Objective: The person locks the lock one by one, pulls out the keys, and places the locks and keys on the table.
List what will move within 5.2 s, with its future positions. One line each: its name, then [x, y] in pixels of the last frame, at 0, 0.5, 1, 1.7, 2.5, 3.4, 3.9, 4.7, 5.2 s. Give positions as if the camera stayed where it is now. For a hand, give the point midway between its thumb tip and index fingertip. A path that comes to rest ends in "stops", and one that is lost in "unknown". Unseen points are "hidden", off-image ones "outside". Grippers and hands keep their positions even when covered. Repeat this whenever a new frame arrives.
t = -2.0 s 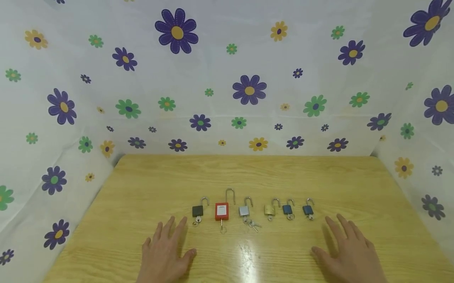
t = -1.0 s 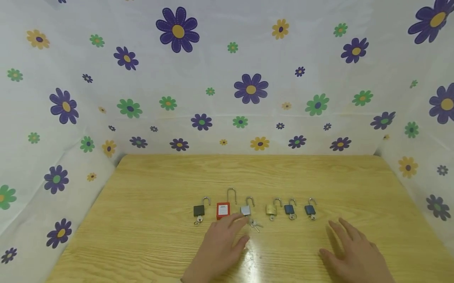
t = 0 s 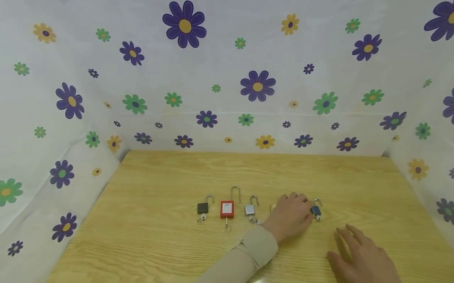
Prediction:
blue padlock: [316, 211] [315, 212] [313, 212] [312, 212] [317, 204] [304, 210] [301, 217] [292, 218] [290, 219]
small key on a ring: [319, 218] [319, 218] [313, 220] hidden hidden [302, 222] [297, 227] [288, 229] [286, 230]
left hand: [301, 206] [306, 208] [299, 211] [299, 209] [310, 205] [294, 206] [288, 212] [279, 213] [277, 213]
right hand: [317, 235] [317, 235] [318, 236] [320, 233] [322, 226] [311, 209] [297, 206] [284, 207] [282, 206]

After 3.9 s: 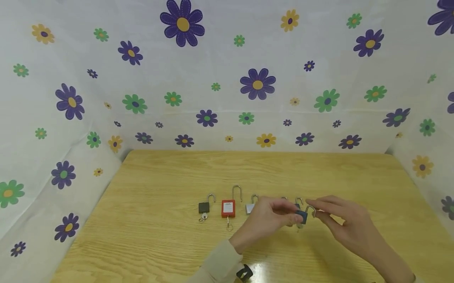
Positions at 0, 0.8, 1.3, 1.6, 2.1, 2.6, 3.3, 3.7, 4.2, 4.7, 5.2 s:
blue padlock: [302, 216] [293, 217] [291, 218] [288, 215] [287, 216] [288, 219] [293, 224] [292, 226] [291, 224] [283, 217] [278, 209]
small key on a ring: [299, 226] [289, 228] [288, 229] [286, 226] [286, 227] [287, 230] [292, 235] [292, 237] [291, 234] [283, 228] [282, 219]
left hand: [290, 211] [281, 212] [278, 212] [276, 210] [274, 209] [276, 213] [281, 216] [280, 217] [279, 215] [273, 211] [268, 202]
right hand: [299, 205] [284, 207] [283, 205] [280, 204] [278, 208] [279, 210] [282, 215] [282, 218] [280, 215] [275, 208] [276, 212]

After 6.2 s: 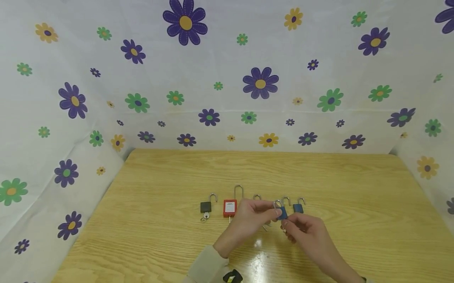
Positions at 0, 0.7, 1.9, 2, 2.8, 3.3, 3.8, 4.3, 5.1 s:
blue padlock: [282, 213] [283, 211] [283, 209] [282, 208] [272, 200] [266, 203] [265, 206] [266, 208] [269, 209]
small key on a ring: [284, 226] [284, 223] [283, 220] [283, 219] [282, 219] [310, 221] [318, 223] stops
left hand: [271, 206] [272, 205] [272, 201] [271, 201] [263, 195] [256, 197] [255, 199] [256, 201] [259, 204]
right hand: [272, 219] [272, 217] [272, 214] [271, 214] [273, 215] [298, 217] [308, 221] stops

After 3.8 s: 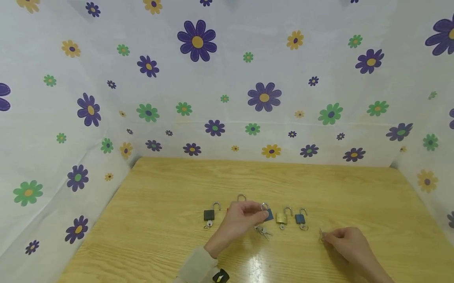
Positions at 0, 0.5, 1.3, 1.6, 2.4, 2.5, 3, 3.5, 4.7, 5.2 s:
blue padlock: [268, 215] [269, 217] [272, 219] [282, 219] [314, 218] stops
left hand: [258, 207] [259, 210] [262, 213] [271, 212] [302, 214] [302, 213] [300, 215] [298, 213] [287, 214] [289, 219]
right hand: [310, 232] [309, 233] [310, 233] [318, 230] [326, 232] [326, 232] [327, 234] [327, 235] stops

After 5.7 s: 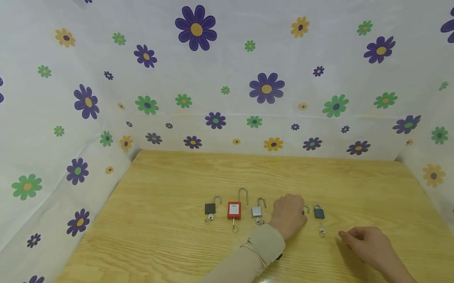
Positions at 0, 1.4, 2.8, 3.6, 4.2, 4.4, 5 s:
blue padlock: [303, 213] [307, 195] [310, 219] stops
small key on a ring: hidden [305, 207] [305, 229] stops
left hand: [288, 211] [297, 195] [297, 217] stops
right hand: [327, 231] [324, 223] [305, 212] [304, 204] [300, 209] stops

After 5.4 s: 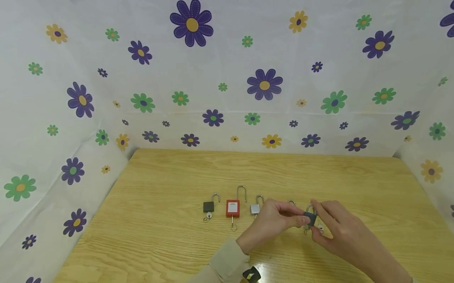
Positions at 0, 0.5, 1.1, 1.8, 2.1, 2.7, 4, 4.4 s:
blue padlock: [310, 219] [310, 220] [311, 222] [304, 215] [301, 209] [301, 210] [291, 198] [290, 201]
small key on a ring: [306, 230] [308, 231] [310, 232] [306, 226] [303, 220] [303, 223] [304, 225] [308, 226]
left hand: [296, 213] [296, 216] [298, 216] [293, 211] [290, 205] [290, 204] [282, 194] [279, 197]
right hand: [299, 209] [298, 211] [299, 213] [298, 209] [297, 213] [290, 215] [293, 220] [300, 225]

